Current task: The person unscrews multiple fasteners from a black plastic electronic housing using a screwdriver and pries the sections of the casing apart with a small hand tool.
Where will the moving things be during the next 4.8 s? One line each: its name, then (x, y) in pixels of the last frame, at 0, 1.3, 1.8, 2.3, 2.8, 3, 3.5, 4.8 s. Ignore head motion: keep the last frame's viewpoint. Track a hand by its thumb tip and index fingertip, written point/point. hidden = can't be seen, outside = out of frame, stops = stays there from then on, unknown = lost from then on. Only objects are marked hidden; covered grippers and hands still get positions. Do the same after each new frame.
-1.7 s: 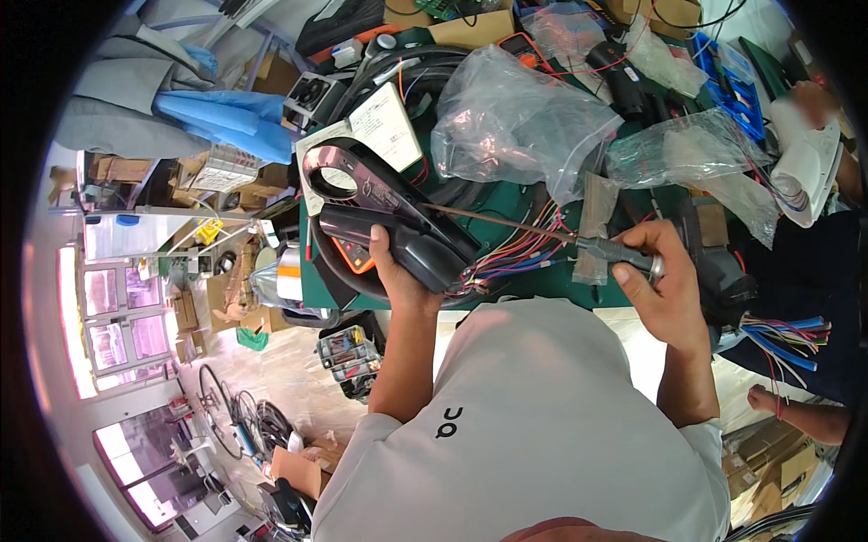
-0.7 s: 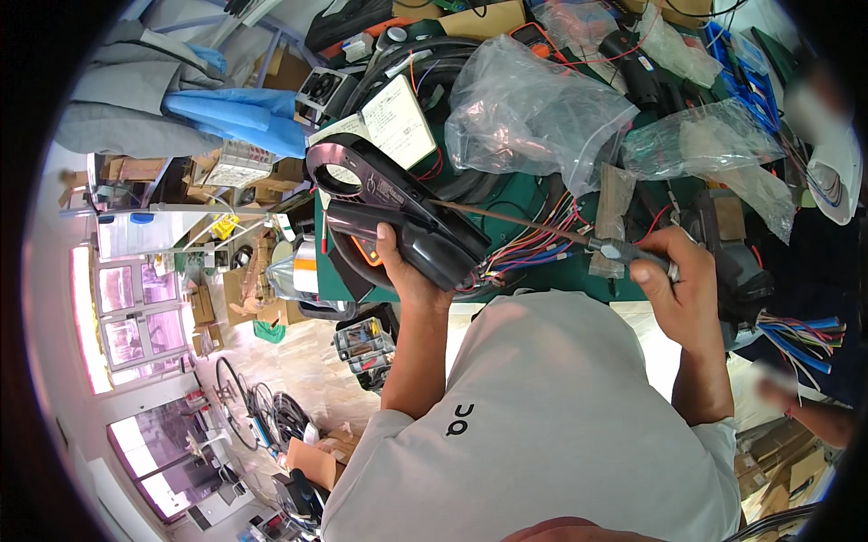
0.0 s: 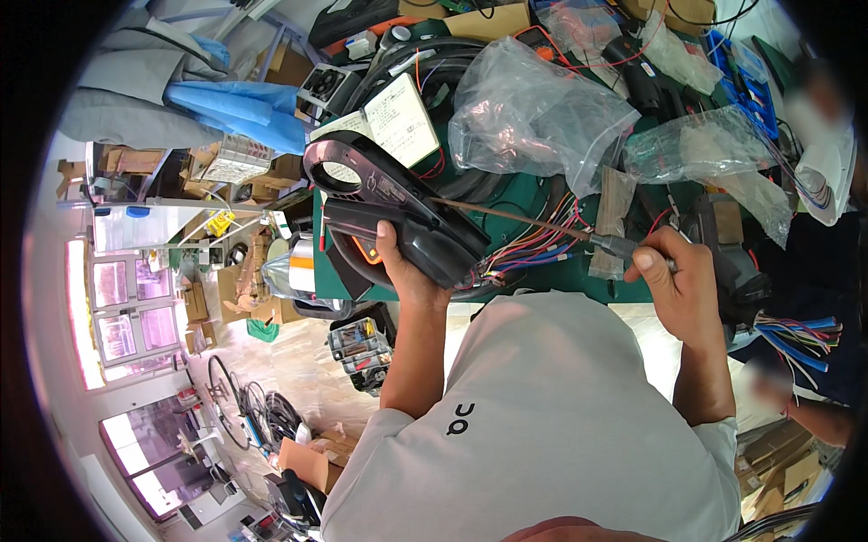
black plastic housing with loop handle: (397, 211) (401, 218) (441, 203) (444, 199) (438, 203) (439, 202) (447, 198) (396, 218)
long screwdriver with gray handle: (559, 229) (545, 215) hidden hidden hidden hidden hidden (515, 196)
left hand: (378, 223)/(408, 197) (362, 226)/(418, 191) (415, 219)/(465, 195) (419, 214)/(479, 201) (409, 220)/(459, 185) (408, 223)/(461, 185) (419, 218)/(463, 181) (348, 221)/(412, 179)
right hand: (629, 268)/(643, 245) (557, 234)/(561, 213) (497, 236)/(481, 197) (498, 233)/(504, 214) (498, 238)/(482, 201) (498, 236)/(480, 199) (496, 212)/(486, 199) (509, 208)/(508, 189)

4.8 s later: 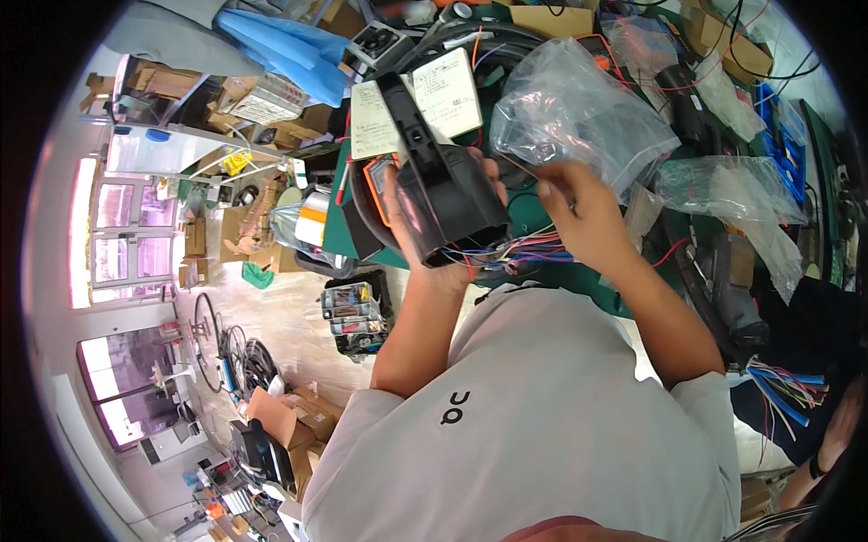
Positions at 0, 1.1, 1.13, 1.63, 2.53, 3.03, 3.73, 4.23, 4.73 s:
black plastic housing with loop handle: (437, 179) (403, 142) (402, 143) (399, 147) (385, 155) (442, 141) (432, 142) (440, 140) (428, 145)
long screwdriver with gray handle: (553, 187) (578, 186) (577, 186) (585, 204) (568, 223) (613, 238) (620, 200) (615, 188) (610, 190)
left hand: (387, 171)/(463, 144) (364, 154)/(407, 126) (363, 154)/(405, 126) (364, 161)/(409, 133) (366, 175)/(406, 147) (429, 147)/(463, 135) (424, 151)/(448, 136) (422, 148)/(450, 133) (410, 161)/(441, 135)
right hand: (546, 197)/(548, 179) (673, 260)/(677, 227) (673, 260)/(677, 227) (682, 277)/(690, 241) (634, 247)/(617, 279) (655, 266)/(634, 292) (686, 217)/(655, 224) (683, 227)/(685, 225) (701, 230)/(687, 232)

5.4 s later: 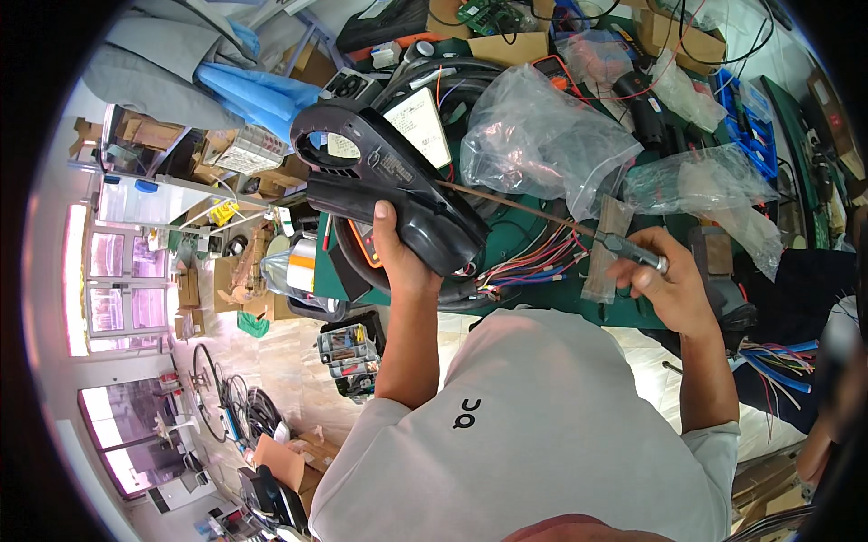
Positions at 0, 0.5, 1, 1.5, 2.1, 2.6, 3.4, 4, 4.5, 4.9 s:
black plastic housing with loop handle: (391, 186) (394, 187) (393, 190) (409, 192) (436, 202) (465, 204) (407, 198) (405, 185) (409, 185) (405, 180)
long screwdriver with gray handle: (559, 220) (560, 225) (559, 224) (547, 232) (572, 254) (609, 271) (543, 253) (543, 242) (546, 238) (544, 231)
left hand: (377, 203)/(403, 181) (380, 206)/(403, 180) (380, 207)/(403, 181) (405, 201)/(414, 194) (432, 208)/(436, 202) (492, 237)/(457, 215) (380, 209)/(424, 186) (385, 202)/(428, 176) (399, 202)/(419, 179) (401, 199)/(417, 179)
right hand: (642, 255)/(630, 257) (634, 264)/(635, 256) (637, 252)/(630, 254) (615, 256)/(609, 277) (618, 294)/(617, 282) (630, 309)/(630, 300) (608, 301)/(609, 277) (620, 268)/(609, 299) (608, 287)/(613, 282) (611, 272)/(608, 276)

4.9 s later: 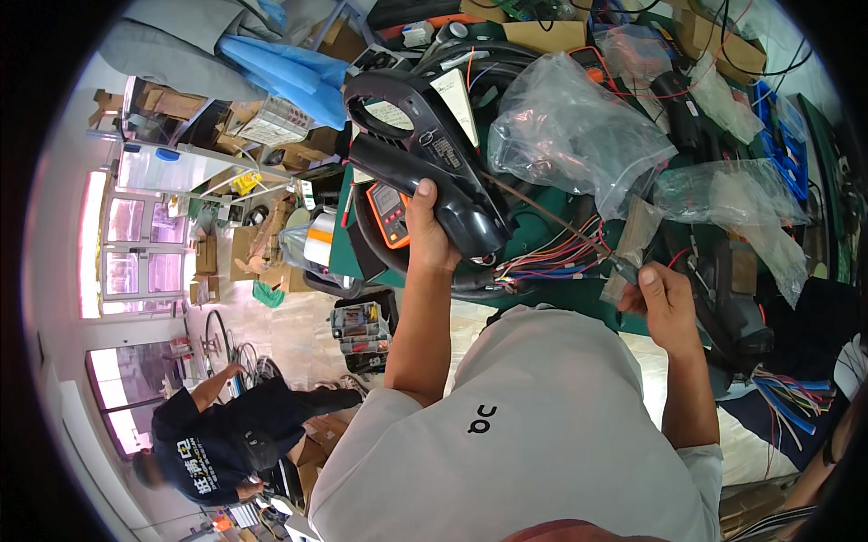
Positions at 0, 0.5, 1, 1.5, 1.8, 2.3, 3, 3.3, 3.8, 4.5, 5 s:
black plastic housing with loop handle: (427, 161) (428, 160) (430, 166) (427, 175) (431, 174) (428, 172) (437, 179) (433, 178) (433, 184) (446, 192) (436, 191)
long screwdriver with gray handle: (570, 228) (577, 229) (591, 220) (594, 226) (598, 231) (597, 227) (604, 232) (601, 239) (599, 241) (601, 244) (608, 269)
left hand: (421, 181)/(441, 162) (423, 179)/(437, 158) (426, 186)/(446, 169) (415, 195)/(446, 167) (416, 194)/(454, 166) (411, 192)/(447, 164) (412, 191)/(452, 164) (411, 192)/(452, 161) (408, 195)/(445, 172) (421, 195)/(458, 180) (395, 193)/(454, 170)
right hand: (634, 279)/(630, 282) (638, 267)/(631, 282) (680, 247)/(654, 255) (676, 264)/(666, 263) (686, 269)/(673, 276) (678, 261)/(670, 264) (679, 286)/(686, 262) (660, 292)/(681, 270) (657, 296)/(675, 275) (660, 298)/(673, 279) (706, 360)/(735, 328)

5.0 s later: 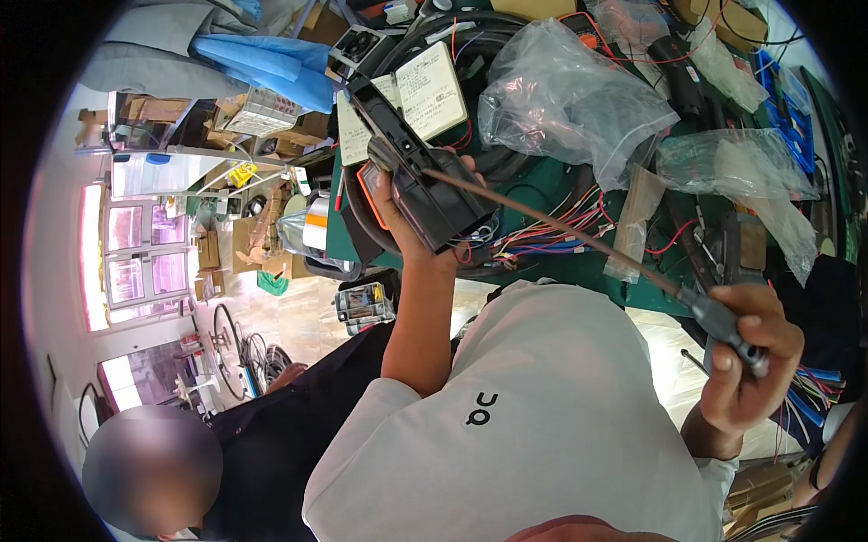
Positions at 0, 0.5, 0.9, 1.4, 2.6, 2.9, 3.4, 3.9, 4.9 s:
black plastic housing with loop handle: (420, 169) (439, 148) (442, 127) (444, 130) (409, 120) (409, 122) (399, 124) (392, 124) (386, 128)
long screwdriver with gray handle: (606, 249) (618, 220) (633, 210) (643, 229) (611, 182) (622, 183) (609, 181) (604, 184) (594, 178)
left hand: (377, 175)/(438, 146) (390, 148)/(444, 124) (389, 131)/(452, 110) (389, 133)/(463, 106) (378, 132)/(433, 106) (377, 138)/(424, 110) (372, 141)/(417, 110) (367, 146)/(412, 112) (369, 151)/(412, 116)
right hand: (714, 354)/(747, 319) (724, 346)/(757, 309) (732, 341)/(774, 317) (717, 347)/(766, 337) (682, 251)/(708, 229) (704, 249)/(712, 227) (673, 257)/(706, 212) (683, 249)/(700, 222) (673, 241)/(684, 223)

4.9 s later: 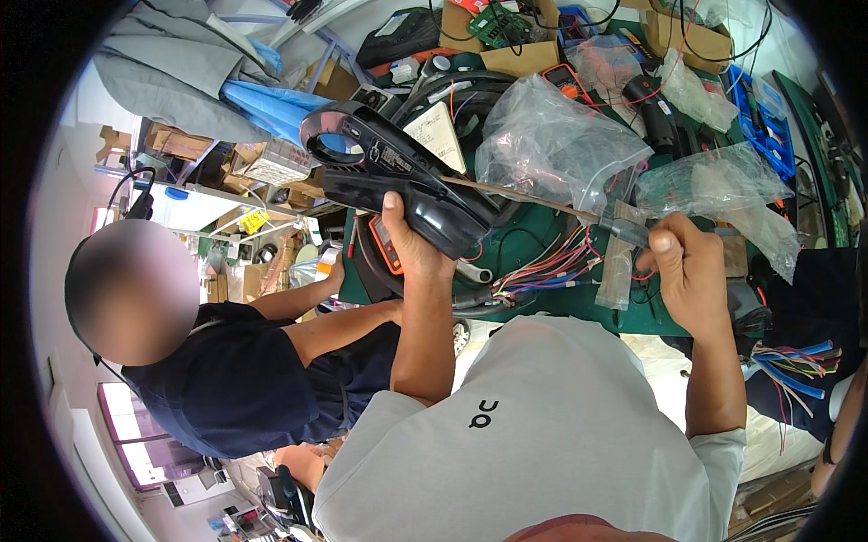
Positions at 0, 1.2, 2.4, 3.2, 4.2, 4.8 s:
black plastic housing with loop handle: (399, 178) (401, 177) (408, 165) (433, 187) (461, 217) (450, 203)
long screwdriver with gray handle: (568, 210) (569, 212) (567, 248) (582, 265) (582, 265) (463, 187)
left hand: (385, 196)/(420, 168) (385, 197)/(421, 169) (411, 190)/(423, 171) (457, 210)/(431, 195) (448, 222)/(470, 214) (419, 211)/(460, 184)
right hand: (639, 253)/(651, 238) (640, 255)/(656, 239) (622, 283)/(615, 296) (625, 310)/(636, 298) (614, 317)/(625, 305) (480, 221)/(486, 193)

